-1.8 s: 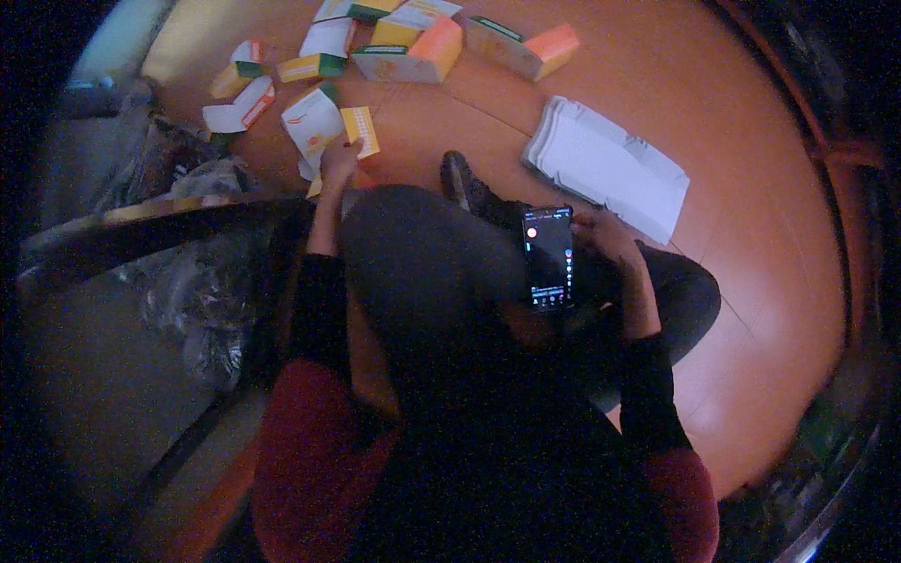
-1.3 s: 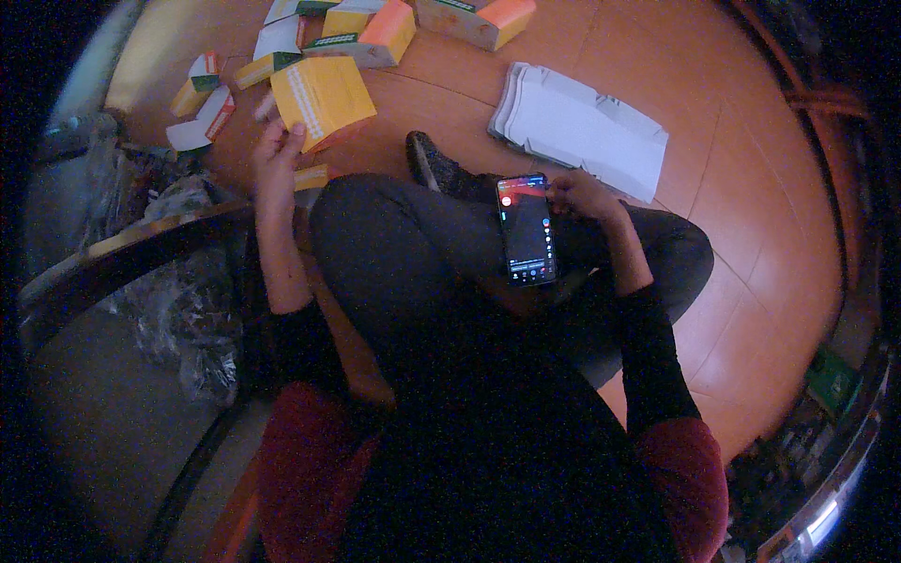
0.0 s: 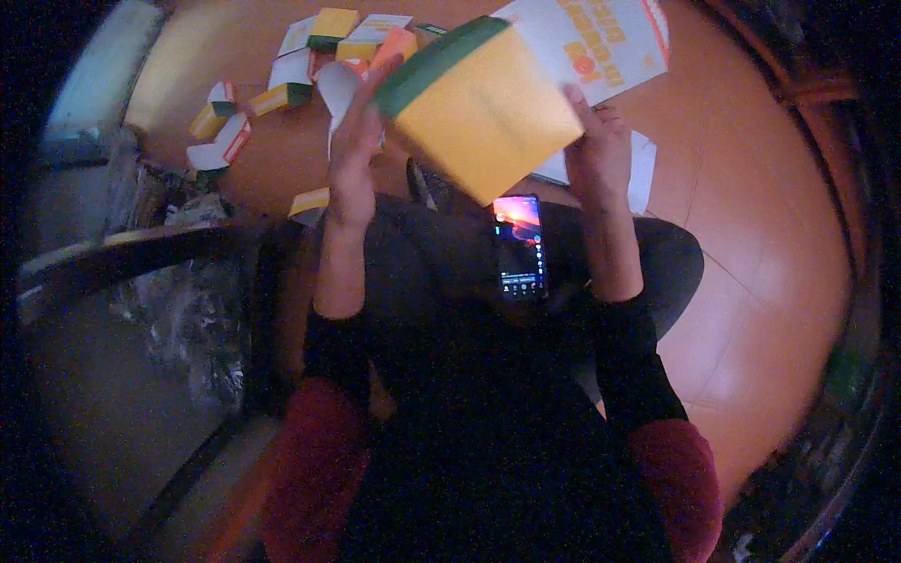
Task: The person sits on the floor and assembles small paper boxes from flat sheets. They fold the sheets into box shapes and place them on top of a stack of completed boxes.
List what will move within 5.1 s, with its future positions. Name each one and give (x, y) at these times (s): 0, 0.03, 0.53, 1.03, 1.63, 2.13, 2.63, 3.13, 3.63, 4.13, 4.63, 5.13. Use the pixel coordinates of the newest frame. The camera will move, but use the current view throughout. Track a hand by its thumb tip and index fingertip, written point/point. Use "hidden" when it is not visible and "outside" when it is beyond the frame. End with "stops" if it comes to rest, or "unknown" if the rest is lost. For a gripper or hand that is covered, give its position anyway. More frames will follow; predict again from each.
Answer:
yellow and white paper box: (521, 87) (524, 84) (251, 105) (257, 128) (311, 113) (296, 120) (316, 120) (351, 122) (360, 123) (336, 110) (358, 120) (367, 119)
yellow and white paper box: (338, 96) (338, 96) (338, 96) (376, 121) (284, 48) (303, 91) (323, 99) (350, 106) (356, 110) (369, 104) (362, 107) (366, 113)
left hand: (374, 121)/(372, 70) (362, 103)/(366, 52) (237, 121)/(222, 114) (262, 141)/(259, 134) (295, 105)/(306, 87) (281, 112)/(278, 93) (302, 101)/(312, 89) (329, 100)/(345, 97) (361, 122)/(374, 117) (351, 123)/(362, 118) (352, 120)/(369, 121) (375, 120)/(343, 122)
right hand: (569, 93)/(563, 80) (563, 89)/(559, 76) (356, 88)/(365, 79) (374, 102)/(371, 100) (353, 35)/(325, 28) (406, 62)/(419, 44) (348, 76)/(366, 79) (359, 118)/(360, 105) (371, 109)/(390, 101) (381, 119)/(400, 111) (374, 119)/(398, 114) (383, 126)/(383, 93)

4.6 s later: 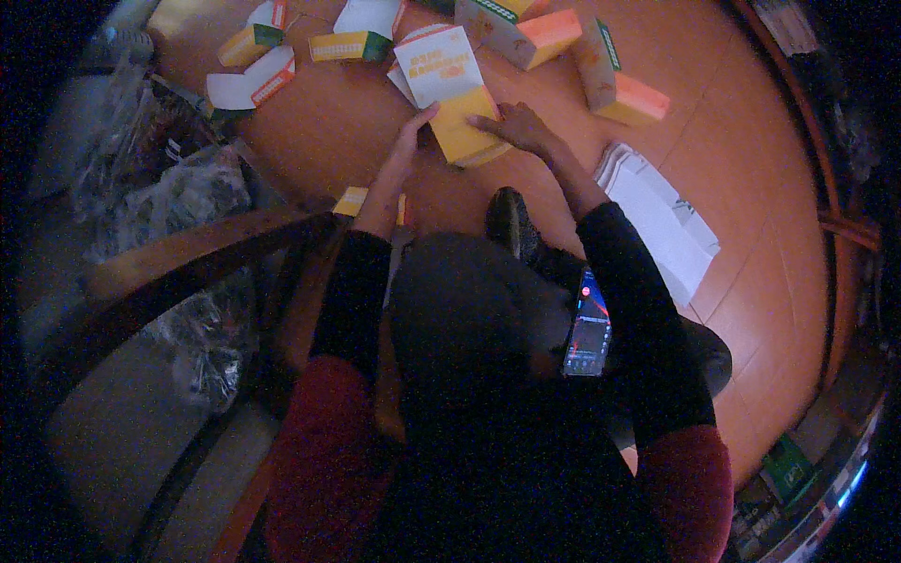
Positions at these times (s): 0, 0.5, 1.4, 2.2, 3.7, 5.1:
black smartphone: (588, 324) (588, 324) (593, 325) (751, 303) hidden hidden
yellow and white paper box: (360, 207) (360, 207) (360, 207) (360, 207) (522, 145) (453, 105)
left hand: (436, 109)/(449, 114) (459, 115)/(413, 100) (424, 105)/(406, 86) (395, 119)/(383, 104) (487, 245)/(517, 277) (427, 101)/(404, 93)
right hand: (470, 123)/(489, 120) (471, 130)/(482, 90) (619, 270)/(608, 272) (769, 307)/(772, 296) (702, 100)/(612, 94) (463, 122)/(486, 105)

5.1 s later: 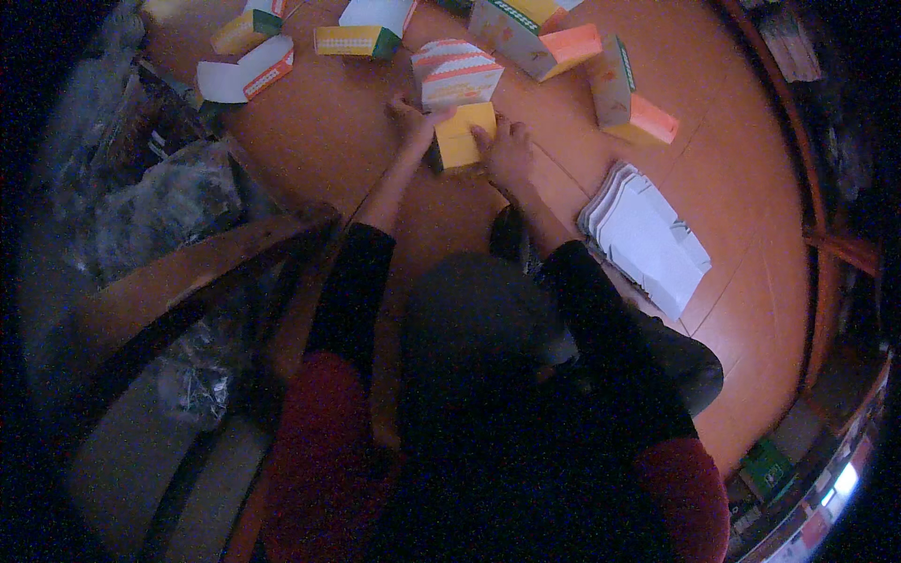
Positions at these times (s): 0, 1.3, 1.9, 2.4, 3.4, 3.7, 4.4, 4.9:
yellow and white paper box: (460, 110) (478, 161) (438, 127) (479, 178) hidden hidden hidden hidden
yellow and white paper box: (628, 99) (628, 99) (510, 117) (477, 104) (468, 128) (480, 132) (460, 97) (506, 175)
yellow and white paper box: (534, 39) (534, 39) (534, 39) (534, 39) (534, 39) (534, 39) (540, 119) (493, 102)
left hand: (435, 103)/(411, 92) (454, 132)/(461, 112) (441, 116)/(442, 104) (431, 85)/(436, 82) (450, 127)/(442, 122) (480, 138)/(440, 109) (478, 129)/(444, 111) (437, 100)/(449, 104)
right hand: (475, 130)/(498, 114) (531, 149)/(531, 122) (560, 162)/(539, 113) (491, 130)/(483, 92) (485, 138)/(513, 126) (497, 140)/(516, 126) (581, 180)/(568, 127) (510, 166)/(490, 126)

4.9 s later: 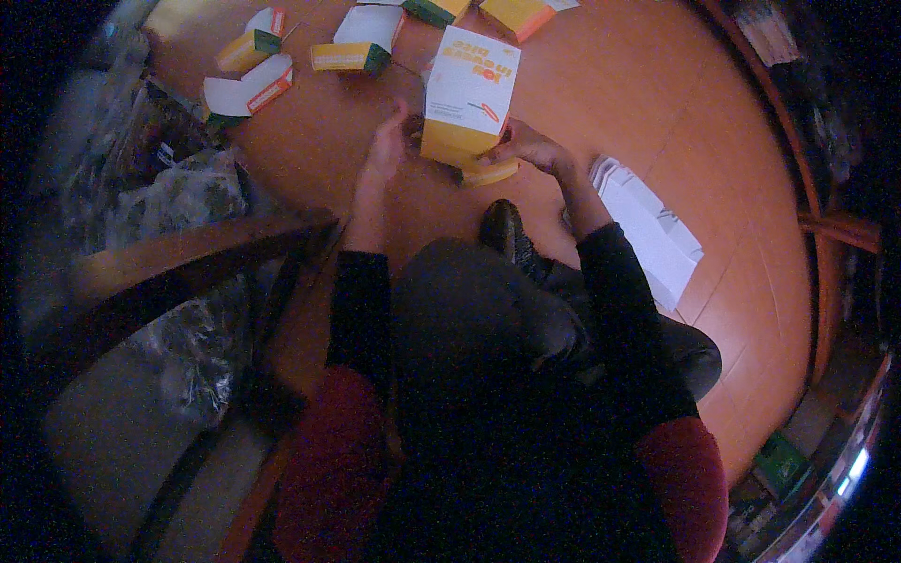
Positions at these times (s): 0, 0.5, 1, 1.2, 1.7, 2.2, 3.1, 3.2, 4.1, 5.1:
yellow and white paper box: (469, 106) (476, 112) (498, 112) (498, 114) (485, 113) (481, 126) hidden hidden hidden hidden
yellow and white paper box: (525, 14) (525, 14) (525, 14) (525, 14) (525, 14) outside (496, 98) (495, 97) (508, 93) hidden
yellow and white paper box: (359, 39) (359, 39) (359, 39) (359, 39) (359, 39) (359, 39) (359, 39) (359, 39) (397, 115) (463, 134)
left hand: (417, 108)/(430, 112) (449, 114)/(451, 90) (473, 113)/(468, 99) (476, 103)/(468, 94) (490, 125)/(449, 99) (491, 149)/(487, 121) (462, 108)/(453, 95) (462, 103)/(450, 91) (398, 101)/(397, 96) (447, 125)/(436, 126)
right hand: (487, 162)/(468, 129) (494, 106)/(488, 97) (502, 100)/(527, 101) (501, 99)/(518, 117) (492, 97)/(497, 104) (531, 8)/(530, 15) (511, 120)/(530, 102) (510, 116)/(523, 108) (474, 140)/(488, 97) (474, 128)/(484, 115)

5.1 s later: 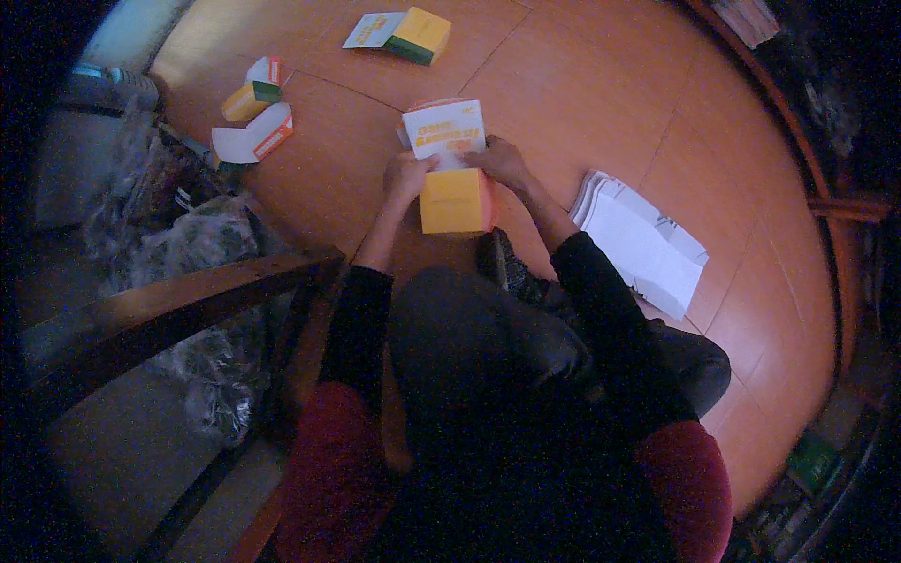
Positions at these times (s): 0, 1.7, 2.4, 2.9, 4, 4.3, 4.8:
yellow and white paper box: (452, 166) (457, 169) (455, 160) (458, 163) (465, 152) hidden hidden
yellow and white paper box: (400, 34) (400, 34) (400, 34) (400, 34) (387, 90) (456, 161) (436, 157)
left hand: (437, 158)/(428, 160) (443, 160)/(434, 138) (440, 148)/(437, 138) (446, 151)/(439, 139) (361, 113)/(375, 96) (437, 163)/(443, 146) (419, 152)/(408, 148)
right hand: (459, 160)/(470, 146) (464, 155)/(484, 132) (468, 137)/(478, 127) (471, 116)/(476, 97) (448, 177)/(451, 156) (495, 128)/(471, 133) (466, 147)/(474, 147)

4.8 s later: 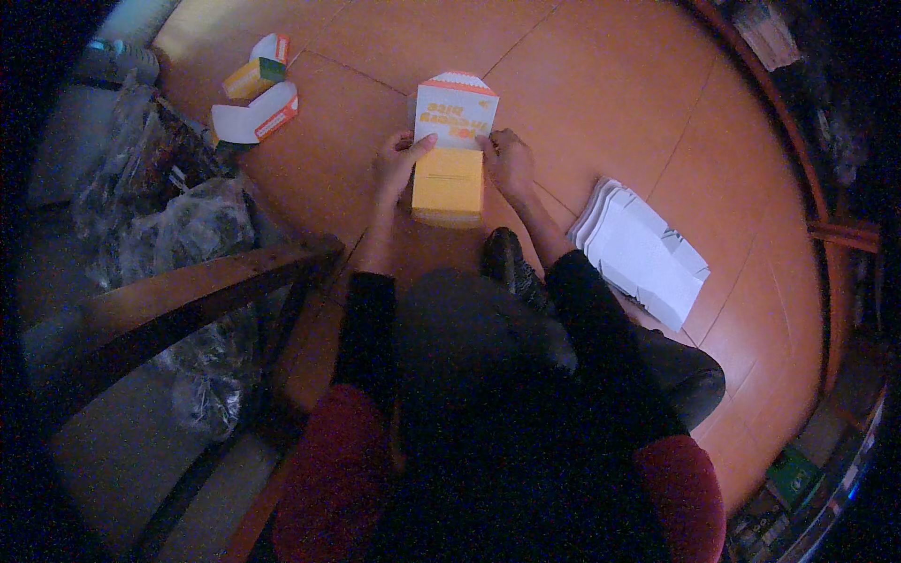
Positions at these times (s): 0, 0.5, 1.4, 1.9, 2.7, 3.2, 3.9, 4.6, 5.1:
yellow and white paper box: (255, 117) (255, 117) (305, 152) (394, 187) (467, 145) (467, 140) (437, 108) (460, 94) (460, 94)
yellow and white paper box: (256, 68) (256, 68) (256, 68) (256, 68) (256, 68) (256, 68) (253, 80) (491, 160) (496, 164)
left hand: (432, 143)/(420, 137) (439, 150)/(423, 143) (344, 143)/(334, 135) (379, 125)/(378, 111) (449, 153)/(436, 130) (459, 144)/(431, 136) (286, 91)/(274, 82) (442, 182)/(460, 172) (460, 133)/(459, 115)
right hand: (481, 142)/(489, 143) (453, 150)/(466, 141) (437, 173)/(450, 140) (441, 179)/(432, 163) (477, 149)/(506, 119) (475, 138)/(504, 116) (463, 167)/(473, 139) (546, 114)/(516, 109) (517, 123)/(502, 123)

